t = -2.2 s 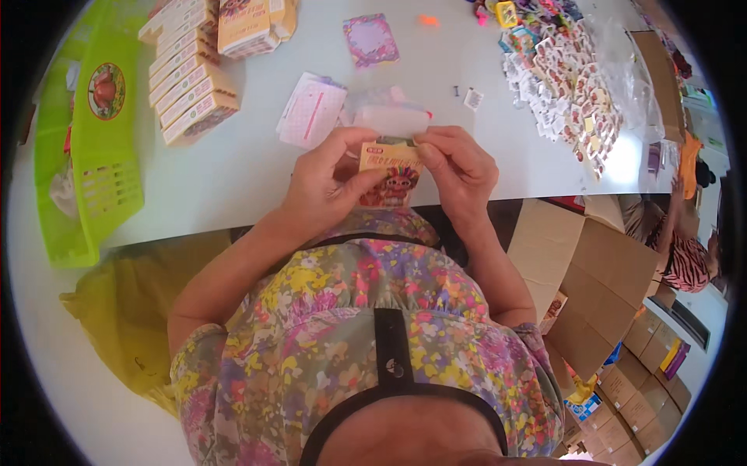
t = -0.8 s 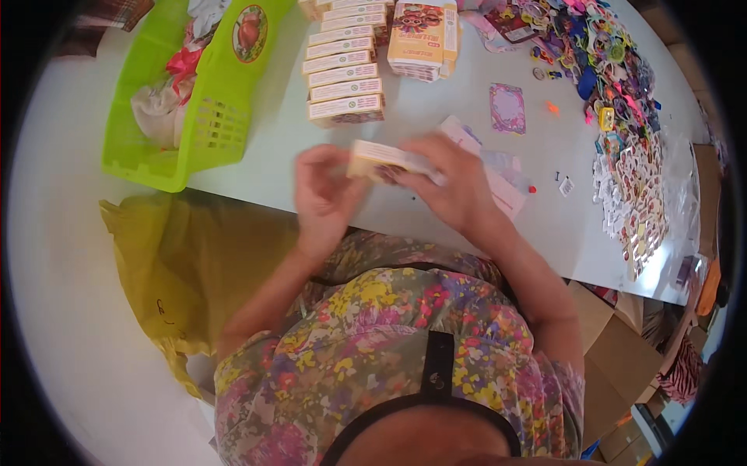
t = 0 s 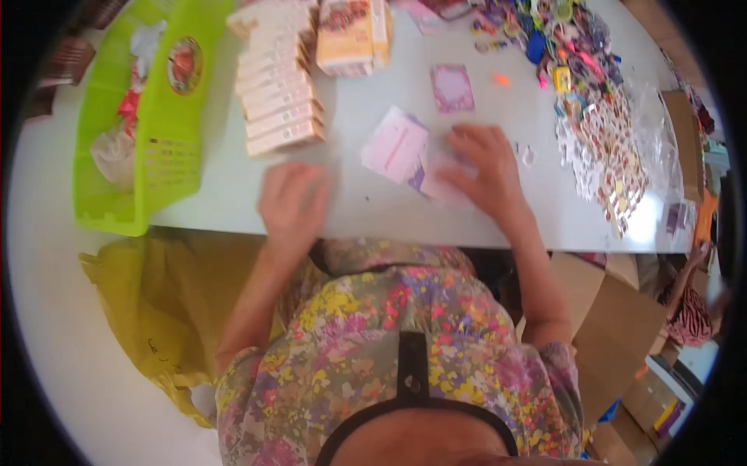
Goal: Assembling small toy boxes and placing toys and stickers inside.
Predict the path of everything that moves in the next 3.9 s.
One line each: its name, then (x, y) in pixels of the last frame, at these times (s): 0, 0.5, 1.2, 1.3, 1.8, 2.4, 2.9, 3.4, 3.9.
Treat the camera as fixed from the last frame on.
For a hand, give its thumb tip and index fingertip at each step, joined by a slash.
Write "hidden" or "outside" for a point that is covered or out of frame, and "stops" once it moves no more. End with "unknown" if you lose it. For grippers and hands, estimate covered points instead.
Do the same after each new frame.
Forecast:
orange cartoon toy box: (349, 31) (357, 29) (376, 29) (374, 31) (400, 11) (469, 146) (451, 218) (460, 247) (451, 244)
left hand: (317, 177)/(313, 166) (380, 42)/(347, 13) (390, 79)/(389, 13) (387, 71)/(371, 3) (378, 33)/outside (481, 146)/(473, 122) (448, 211)/(445, 170) (467, 212)/(458, 202) (444, 210)/(445, 204)
right hand: (450, 165)/(453, 139) (448, 162)/(451, 141) (397, 41)/(409, 41) (391, 39)/(399, 42) outside/(427, 2) (486, 133)/(483, 113) (485, 193)/(487, 168) (500, 198)/(494, 188) (479, 218)/(473, 208)

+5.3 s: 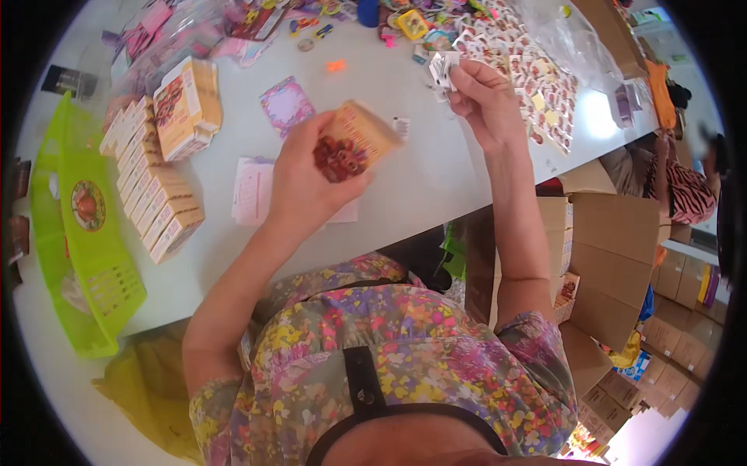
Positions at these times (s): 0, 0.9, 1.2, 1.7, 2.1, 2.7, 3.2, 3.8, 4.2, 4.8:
orange cartoon toy box: (354, 142) (362, 136) (359, 132) (343, 139) (343, 146) (309, 126) (307, 170) (273, 180) (259, 165) (256, 170)
yellow square toy: (412, 24) (412, 24) (412, 24) (412, 24) (412, 24) (392, 23) (332, 143) hidden hidden hidden
small white barcode label: (444, 68) (467, 66) (449, 72) (367, 152) hidden hidden hidden hidden hidden hidden
left hand: (364, 173)/(330, 115) (366, 167)/(345, 105) (362, 162)/(338, 107) (345, 170)/(326, 118) (353, 170)/(324, 118) (324, 153)/(286, 105) (304, 191)/(285, 140) (298, 203)/(253, 157) (279, 185)/(231, 148) (286, 187)/(234, 157)
right hand: (455, 70)/(449, 65) (463, 68)/(462, 64) (454, 74)/(448, 70) (390, 139)/(395, 129) (380, 116)/(362, 104) (400, 33)/(390, 22) (339, 150)/(335, 128) (323, 64)/(317, 59) (312, 58)/(308, 42) (300, 98)/(275, 71)

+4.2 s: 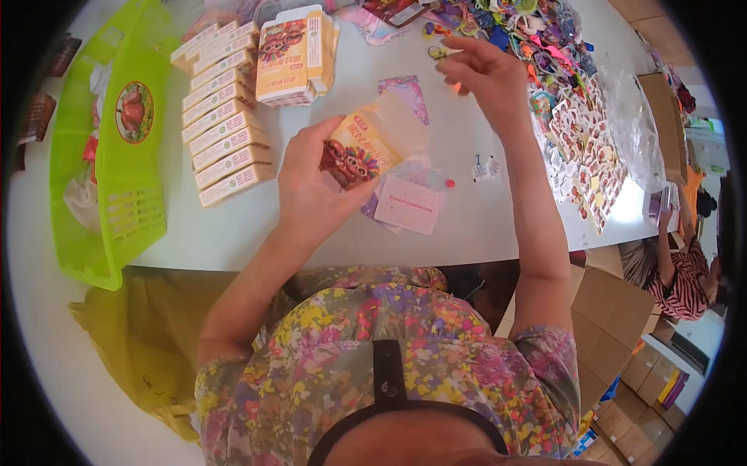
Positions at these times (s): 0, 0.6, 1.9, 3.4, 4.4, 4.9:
orange cartoon toy box: (362, 149) (359, 152) (364, 166) (387, 170) (395, 160) (386, 188)
purple floral-border card: (404, 96) (404, 96) (401, 153) (402, 156) (405, 144) hidden
small pink plastic toy: (505, 83) (505, 83) (505, 83) (505, 83) (434, 156) (408, 201)
left hand: (371, 175)/(340, 120) (381, 181)/(341, 131) (376, 181)/(341, 139) (408, 200)/(370, 137) (416, 183)/(379, 131) (407, 204)/(365, 157)
right hand: (444, 70)/(443, 52) (425, 104)/(417, 68) (444, 135)/(441, 125) (485, 157)/(484, 148) (446, 159)/(456, 142) (430, 212)/(436, 192)

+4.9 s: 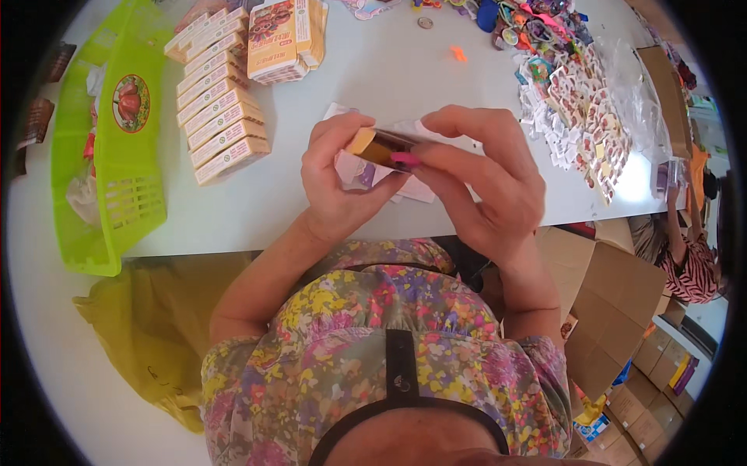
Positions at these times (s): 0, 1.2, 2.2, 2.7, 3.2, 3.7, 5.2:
orange cartoon toy box: (383, 151) (397, 226) (404, 232) (405, 245) (409, 241) (401, 219) (342, 231)
purple floral-border card: hidden (400, 194) (409, 218) (407, 211) (406, 204) (404, 198) hidden
small pink plastic toy: (404, 158) hidden (412, 228) hidden hidden hidden hidden
left hand: (406, 169)/(358, 119) (383, 216)/(387, 188) (409, 287)/(433, 226) (414, 287)/(436, 220) (417, 285)/(436, 223) (399, 224)/(378, 176) (334, 239)/(319, 228)
right hand: (427, 168)/(430, 143) (419, 204)/(418, 184) (438, 209)/(437, 202) (437, 227)/(430, 218) (429, 226)/(423, 217) (423, 210)/(432, 182) (375, 240)/(362, 205)

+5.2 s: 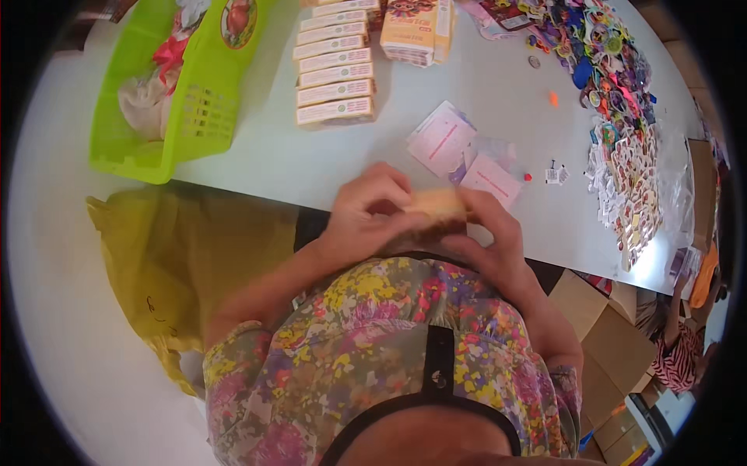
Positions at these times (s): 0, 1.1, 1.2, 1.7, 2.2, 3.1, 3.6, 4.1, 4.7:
orange cartoon toy box: (432, 214) (345, 127) stops
orange cartoon toy box: (416, 23) (454, 19) (467, 22) (473, 169) (474, 187) (497, 242) (482, 245) (494, 203) (524, 169)
left hand: (414, 220)/(406, 205) (377, 182)/(378, 173) (403, 175)/(399, 155) (492, 228)/(515, 154) (486, 194)/(484, 163) (507, 216)/(498, 204) (489, 206)/(487, 200) (504, 219)/(515, 157) (522, 203)/(527, 131)
right hand: (451, 233)/(453, 198) (462, 30)/(483, 10) (482, 35)/(496, 21) (515, 160)/(529, 127) (501, 178)/(502, 160) (532, 214)/(527, 193) (522, 218)/(513, 207) (533, 207)/(526, 196) (593, 160)/(594, 160)

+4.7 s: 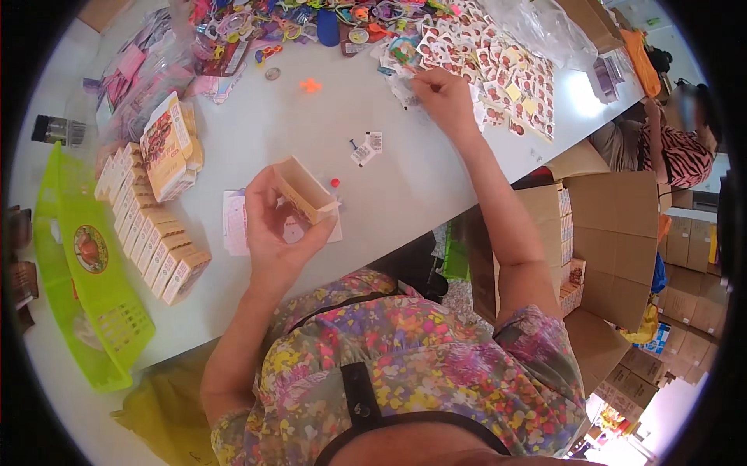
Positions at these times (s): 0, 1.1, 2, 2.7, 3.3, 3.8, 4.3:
orange cartoon toy box: (303, 196) (352, 161) (339, 158) (361, 145) (350, 156) stops
small white barcode label: (405, 89) (365, 132) hidden hidden hidden hidden hidden
small white barcode label: hidden hidden (427, 81) (395, 116) hidden hidden hidden
small cartoon sticker: hidden hidden hidden hidden hidden (521, 85) (538, 89)
left hand: (332, 222)/(281, 161) (359, 180)/(332, 133) (359, 175)/(322, 133) (373, 168)/(340, 119) (368, 172)/(334, 128) (366, 176)/(333, 128) (367, 178)/(335, 129)
right hand: (413, 86)/(416, 84) (383, 137)/(379, 121) (427, 76)/(425, 71) (409, 107)/(408, 84) (508, 93)/(510, 91) (522, 84)/(523, 87) (538, 83)/(532, 82)

